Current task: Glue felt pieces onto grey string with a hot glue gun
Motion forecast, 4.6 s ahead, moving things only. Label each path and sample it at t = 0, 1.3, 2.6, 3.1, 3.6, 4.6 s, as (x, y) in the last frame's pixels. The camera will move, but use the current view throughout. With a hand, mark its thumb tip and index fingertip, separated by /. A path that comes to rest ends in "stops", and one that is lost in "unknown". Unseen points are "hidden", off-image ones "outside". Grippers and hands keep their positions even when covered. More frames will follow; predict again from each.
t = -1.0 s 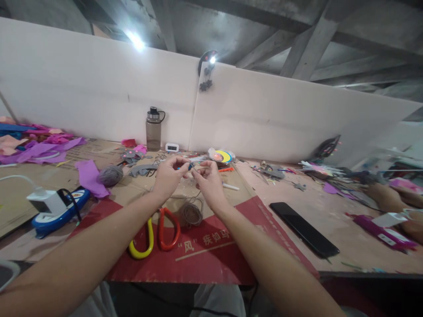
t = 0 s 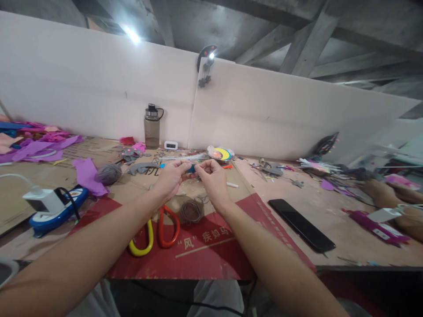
blue hot glue gun: hidden hidden hidden hidden (212, 156) (201, 161)
small blue felt flower: (192, 169) (193, 168) (189, 162) (168, 151) (168, 152) (177, 157)
left hand: (194, 163)/(192, 166) (192, 165)/(190, 165) (186, 159)/(185, 160) (167, 150)/(166, 150) (166, 151)/(165, 152) (177, 154)/(174, 157)
right hand: (197, 165)/(199, 167) (199, 169)/(198, 170) (192, 175)/(189, 181) unknown

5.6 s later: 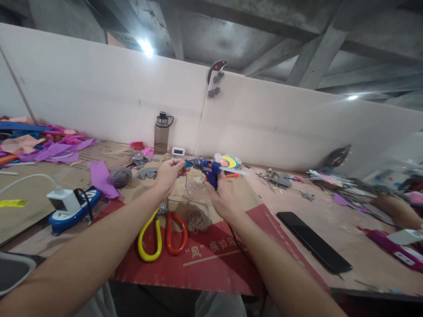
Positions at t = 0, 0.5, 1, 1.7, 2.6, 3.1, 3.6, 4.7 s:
blue hot glue gun: (212, 170) (221, 178) (228, 190) stops
small blue felt flower: (188, 164) (186, 162) (200, 170) (201, 174) (202, 177) (204, 177) (196, 171) (181, 163)
blue felt petal: (184, 174) (184, 174) (187, 173) (200, 175) (201, 179) hidden hidden hidden
left hand: (187, 160)/(184, 163) (185, 160)/(184, 162) (195, 169)/(196, 167) (201, 170)/(200, 170) (204, 174)/(204, 176) (207, 177)/(203, 179) (198, 172)/(194, 175) (183, 162)/(183, 164)
right hand: (208, 181)/(207, 171) (223, 184)/(223, 186) (198, 180)/(208, 172) (208, 174)/(206, 175) (208, 176)/(206, 176) (207, 178)/(207, 179) (204, 178)/(204, 176) (197, 178)/(203, 163)

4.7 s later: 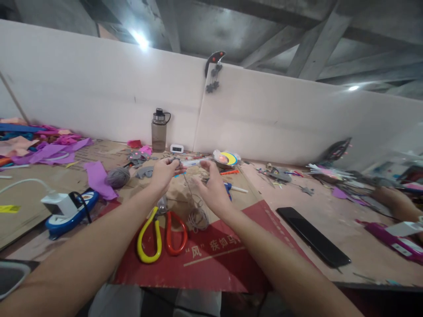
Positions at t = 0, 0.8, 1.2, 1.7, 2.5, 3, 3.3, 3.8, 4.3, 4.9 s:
small blue felt flower: (178, 162) (182, 168) (187, 166) (186, 170) (196, 171) stops
left hand: (181, 161)/(181, 163) (183, 163)/(184, 164) (187, 163)/(187, 163) (188, 167)/(186, 168) (199, 172)/(199, 170) (201, 173)/(200, 170) (201, 173)/(200, 170) (202, 175)/(201, 169) (203, 176)/(203, 173) (197, 171)/(196, 170)
right hand: (195, 177)/(201, 162) (195, 174)/(192, 168) (195, 172)/(194, 176) (194, 175)/(188, 171) (201, 166)/(199, 172) (202, 166)/(200, 172) (203, 165)/(202, 175) (203, 165)/(204, 177) (201, 166)/(202, 178) (201, 169)/(200, 170)

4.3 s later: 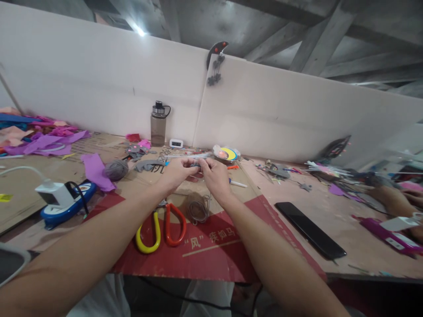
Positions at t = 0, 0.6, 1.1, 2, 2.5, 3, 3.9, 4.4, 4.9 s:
left hand: (203, 168)/(203, 166) (197, 163)/(196, 163) (200, 164)/(199, 161) (202, 166)/(201, 162) (203, 166)/(202, 164) (199, 162)/(198, 161) (200, 165)/(200, 163) (193, 160)/(192, 161) (196, 160)/(195, 162)
right hand: (202, 159)/(202, 171) (201, 161)/(200, 163) (200, 162)/(199, 163) (204, 158)/(202, 165) (204, 159)/(202, 166) (202, 160)/(203, 168) (201, 161)/(203, 168) (199, 163)/(199, 161) (197, 162)/(199, 168)

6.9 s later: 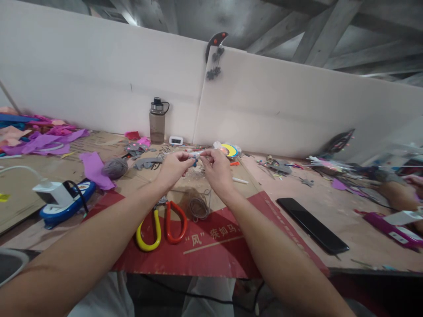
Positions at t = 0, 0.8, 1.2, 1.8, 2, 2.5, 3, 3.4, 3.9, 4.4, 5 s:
left hand: (196, 160)/(195, 161) (202, 163)/(201, 165) (202, 164)/(202, 167) (194, 159)/(194, 160) (194, 159)/(194, 160) (195, 159)/(195, 159) (198, 160)/(199, 161) (199, 162)/(201, 161) (193, 157)/(192, 160) stops
right hand: (203, 157)/(202, 157) (203, 157)/(201, 158) (202, 158)/(200, 159) (200, 159)/(200, 161) (200, 159)/(201, 162) (199, 159)/(200, 164) (200, 158)/(202, 164) (201, 158)/(204, 164) (195, 163)/(197, 160) (200, 156)/(200, 161) (200, 157)/(198, 162)

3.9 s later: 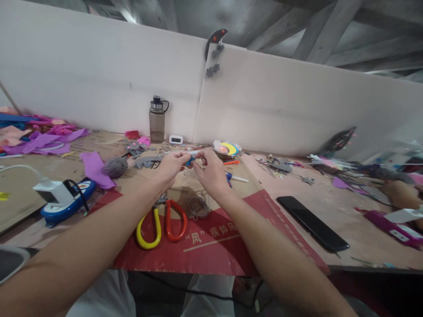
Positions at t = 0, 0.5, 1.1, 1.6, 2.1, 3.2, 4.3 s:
blue hot glue gun: (229, 177) (229, 177) (229, 177) (229, 177) hidden (212, 156) (212, 156)
small blue felt flower: (190, 162) (195, 160) (195, 160) (194, 156) (186, 152) (185, 157) (185, 157)
left hand: (192, 155)/(192, 158) (195, 154)/(195, 158) (195, 156)/(194, 157) (193, 153)/(192, 152) (185, 152)/(184, 150) (186, 156)/(183, 156) (187, 156)/(183, 155)
right hand: (195, 161)/(197, 158) (200, 155)/(199, 160) (200, 155)/(198, 161) (197, 155)/(197, 169) unknown

